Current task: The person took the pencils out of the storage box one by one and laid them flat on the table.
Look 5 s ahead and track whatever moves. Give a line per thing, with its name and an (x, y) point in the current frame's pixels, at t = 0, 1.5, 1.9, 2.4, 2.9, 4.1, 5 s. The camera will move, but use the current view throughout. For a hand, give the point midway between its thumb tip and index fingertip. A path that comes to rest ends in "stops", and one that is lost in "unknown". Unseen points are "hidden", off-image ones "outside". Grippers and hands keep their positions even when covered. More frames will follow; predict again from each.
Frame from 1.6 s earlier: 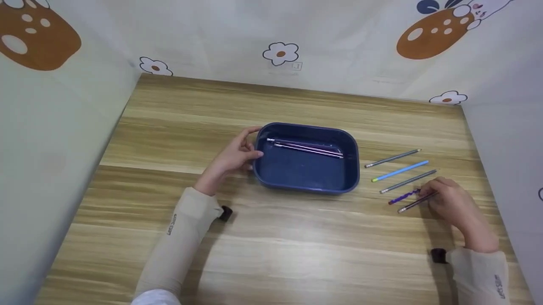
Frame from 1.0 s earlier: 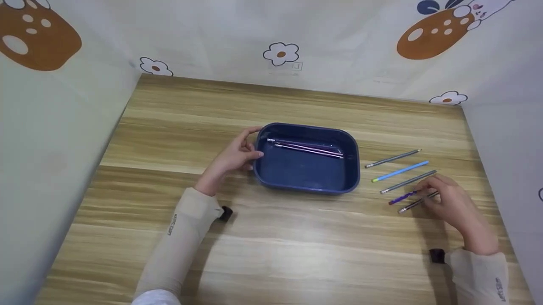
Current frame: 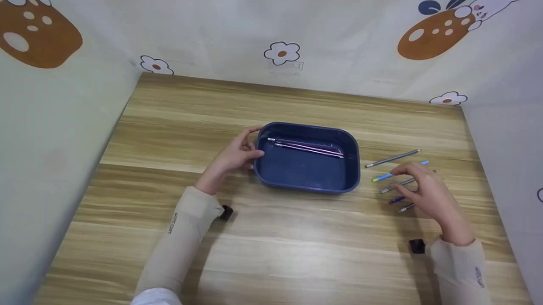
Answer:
black pencil with silver eraser end: (310, 151) (310, 151) (310, 151) (310, 151) (310, 151) (309, 162) (312, 159)
right hand: (390, 182) (325, 162) (312, 159) (304, 154) (301, 155) (307, 165) (311, 164)

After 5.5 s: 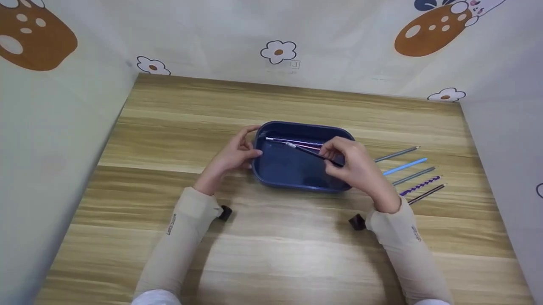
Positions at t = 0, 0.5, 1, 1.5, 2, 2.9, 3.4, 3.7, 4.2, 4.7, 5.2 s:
black pencil with silver eraser end: (319, 156) (346, 157) (377, 176) (409, 190) (427, 206) (433, 204) stops
right hand: (321, 161) (350, 162) (377, 181) (408, 195) (427, 211) (433, 206) (436, 201) (435, 197) (429, 185) (418, 174) (400, 167)

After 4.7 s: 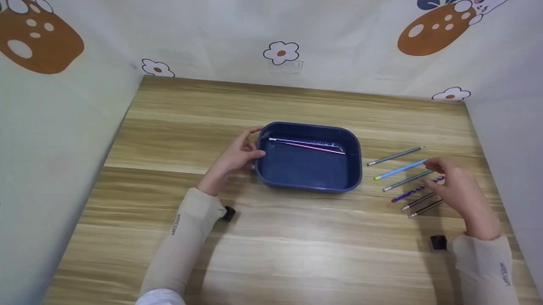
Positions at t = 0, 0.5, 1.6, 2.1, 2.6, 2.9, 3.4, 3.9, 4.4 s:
red pencil with silver eraser end: (311, 147) (311, 147) (311, 147) (311, 147) (311, 147) (311, 147) (311, 147) (311, 147) (308, 162)
right hand: (422, 173) (404, 167) (360, 156) (335, 156) (318, 154) (310, 153) (304, 154) (305, 155) (308, 164)

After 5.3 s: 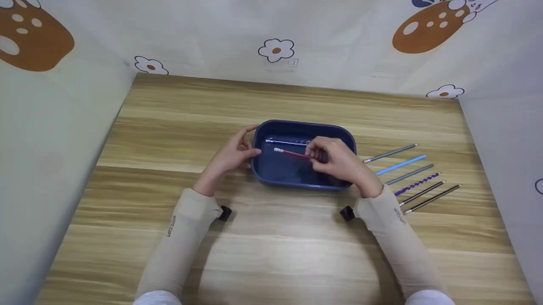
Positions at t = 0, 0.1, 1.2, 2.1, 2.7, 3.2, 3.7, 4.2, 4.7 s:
red pencil with silver eraser end: (309, 158) (310, 158) (379, 168) (434, 200) (442, 208) (442, 209) (441, 209) (440, 209) (435, 211)
right hand: (306, 161) (308, 161) (369, 171) (428, 200) (436, 209) (436, 210) (435, 209) (434, 207) (424, 195)

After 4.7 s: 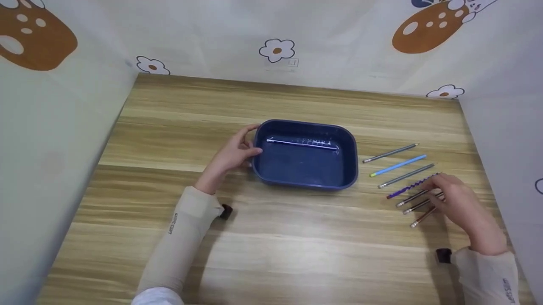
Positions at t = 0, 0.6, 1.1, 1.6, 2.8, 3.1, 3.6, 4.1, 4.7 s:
right hand: (424, 195) (399, 180) (378, 168) (356, 158) (314, 149) (310, 149) (308, 150) (310, 152) (311, 155)

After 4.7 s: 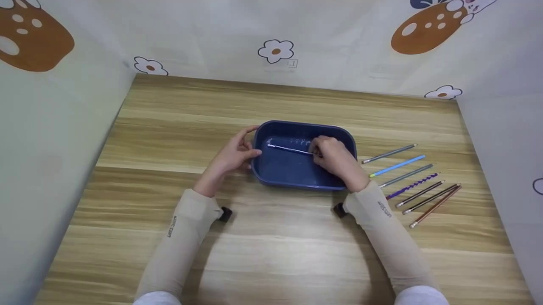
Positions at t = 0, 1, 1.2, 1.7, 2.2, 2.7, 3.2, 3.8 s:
dark purple patterned pencil with white eraser: (302, 152) (300, 147) (300, 144) (305, 138) (334, 132) (369, 122) (387, 132) (385, 143)
right hand: (311, 156) (308, 154) (309, 152) (317, 147) (346, 139) (377, 130) (394, 134) (392, 142)

